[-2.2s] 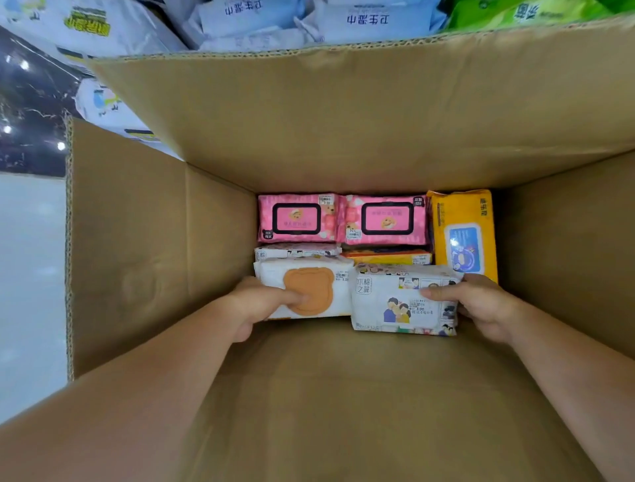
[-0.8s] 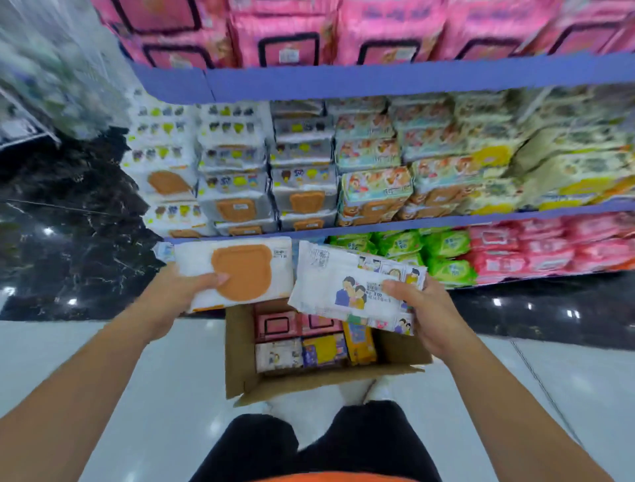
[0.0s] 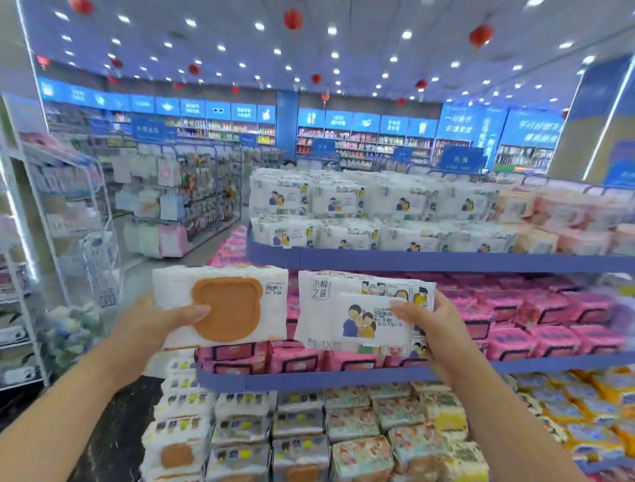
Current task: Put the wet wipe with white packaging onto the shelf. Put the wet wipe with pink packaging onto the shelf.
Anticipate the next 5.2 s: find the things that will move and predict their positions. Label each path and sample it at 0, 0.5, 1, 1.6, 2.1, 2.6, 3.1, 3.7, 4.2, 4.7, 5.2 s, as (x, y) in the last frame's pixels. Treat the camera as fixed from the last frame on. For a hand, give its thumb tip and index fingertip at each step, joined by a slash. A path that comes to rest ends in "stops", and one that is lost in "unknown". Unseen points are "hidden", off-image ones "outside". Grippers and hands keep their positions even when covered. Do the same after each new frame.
white wipes pack with brown bear lid: (220, 306) (324, 212) (238, 204) (224, 229) (248, 314) (177, 466) (162, 460) (171, 467) (172, 459) stops
white wipes pack with family cartoon: (364, 314) (408, 229) (294, 188) (283, 202) stops
left hand: (210, 321)/(213, 285) (342, 220)/(305, 204) (262, 209)/(210, 200) (227, 235)/(213, 227) (237, 324)/(226, 298) outside/(148, 451) outside/(138, 451) (156, 481)/(152, 461) outside outside outside
right hand: (391, 307)/(394, 291) (435, 213)/(444, 211) (314, 169)/(324, 176) (295, 199)/(309, 195) (282, 305)/(277, 280) (200, 472)/(204, 422) (178, 471)/(191, 431) (191, 468)/(205, 440) outside outside outside

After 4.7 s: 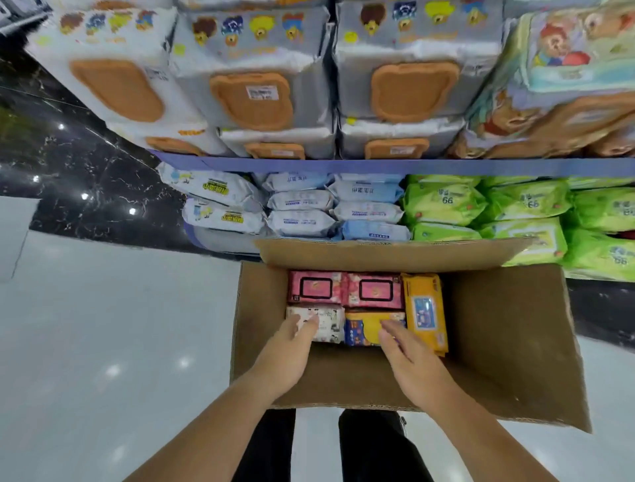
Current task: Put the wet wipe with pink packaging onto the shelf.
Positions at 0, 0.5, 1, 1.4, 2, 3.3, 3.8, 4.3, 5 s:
left hand: (318, 311)/(309, 311) (333, 298)/(315, 293) (318, 294)/(300, 296) (329, 298)/(301, 295) (335, 290)/(316, 294) unknown
right hand: (379, 330)/(378, 314) (380, 294)/(388, 297) (372, 292)/(402, 288) (377, 294)/(392, 288) (376, 293)/(389, 285) unknown

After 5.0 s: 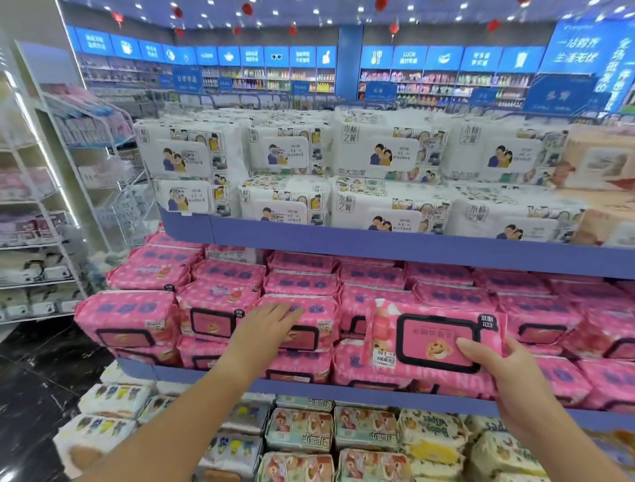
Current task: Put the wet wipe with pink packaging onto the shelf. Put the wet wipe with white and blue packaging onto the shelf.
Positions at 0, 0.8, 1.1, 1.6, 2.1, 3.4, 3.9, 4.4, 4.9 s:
pink wipes pack with black-rimmed lid: (435, 343) (400, 352) (342, 277) (387, 302) (387, 325) (382, 356) stops
left hand: (280, 350)/(294, 315) (409, 321)/(394, 271) (330, 278)/(321, 258) (352, 310)/(337, 286) (361, 344)/(354, 289) outside/(254, 471) outside outside outside
right hand: (454, 341)/(468, 322) (408, 247)/(403, 212) (415, 299)/(404, 286) (445, 298)/(442, 269) (416, 340)/(411, 297) (345, 469)/(347, 438) outside outside outside

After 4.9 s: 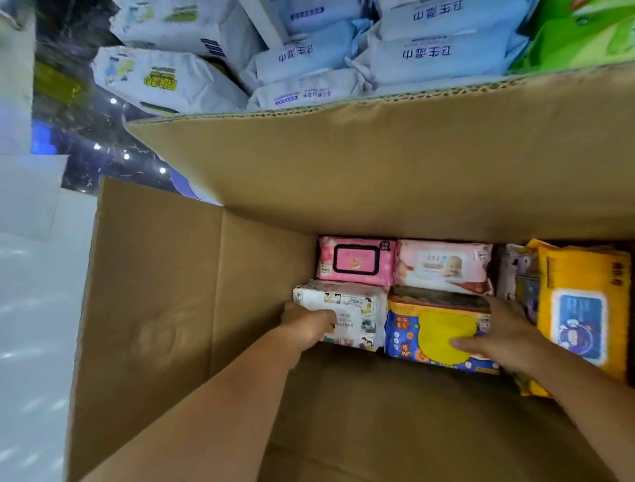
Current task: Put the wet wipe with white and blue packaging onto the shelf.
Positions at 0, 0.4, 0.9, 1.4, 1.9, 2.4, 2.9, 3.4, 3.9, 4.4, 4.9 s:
blue wipes pack with yellow lid: (442, 334) (452, 334) (454, 322) (480, 338) hidden hidden hidden hidden hidden hidden hidden
left hand: (344, 319)/(317, 311) (354, 332)/(317, 318) (358, 327)/(344, 324) (337, 321)/(327, 309) unknown
right hand: (449, 344)/(481, 298) (456, 335)/(482, 310) (459, 317)/(476, 300) (497, 328)/(528, 315) unknown

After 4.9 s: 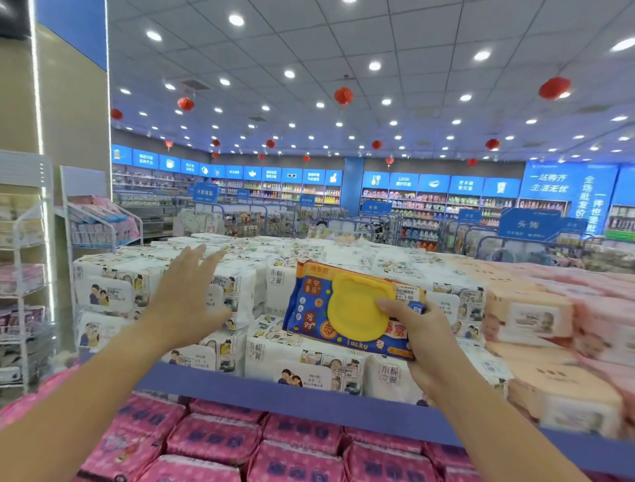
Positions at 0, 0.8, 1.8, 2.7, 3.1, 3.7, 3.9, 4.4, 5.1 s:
blue wipes pack with yellow lid: (355, 308) (465, 340) outside outside outside outside outside outside outside
left hand: (230, 305)/(222, 249) (472, 341)/(457, 302) outside outside outside outside outside outside unknown
right hand: (375, 304)/(383, 297) (578, 369)/(558, 332) outside outside outside outside outside outside outside

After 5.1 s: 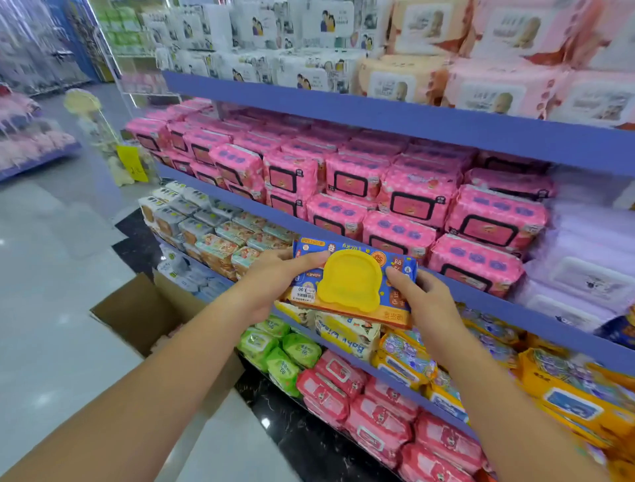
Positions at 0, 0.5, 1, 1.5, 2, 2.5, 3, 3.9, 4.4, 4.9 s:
blue wipes pack with yellow lid: (351, 281) (244, 322) (147, 431) outside outside outside outside outside outside hidden
left hand: (319, 261)/(320, 264) (225, 297)/(239, 292) (127, 393)/(148, 381) outside outside/(325, 410) outside outside outside outside (382, 359)/(346, 332)
right hand: (382, 272)/(378, 273) (283, 323)/(291, 318) (193, 439)/(203, 428) outside outside outside outside outside outside (459, 343)/(446, 322)

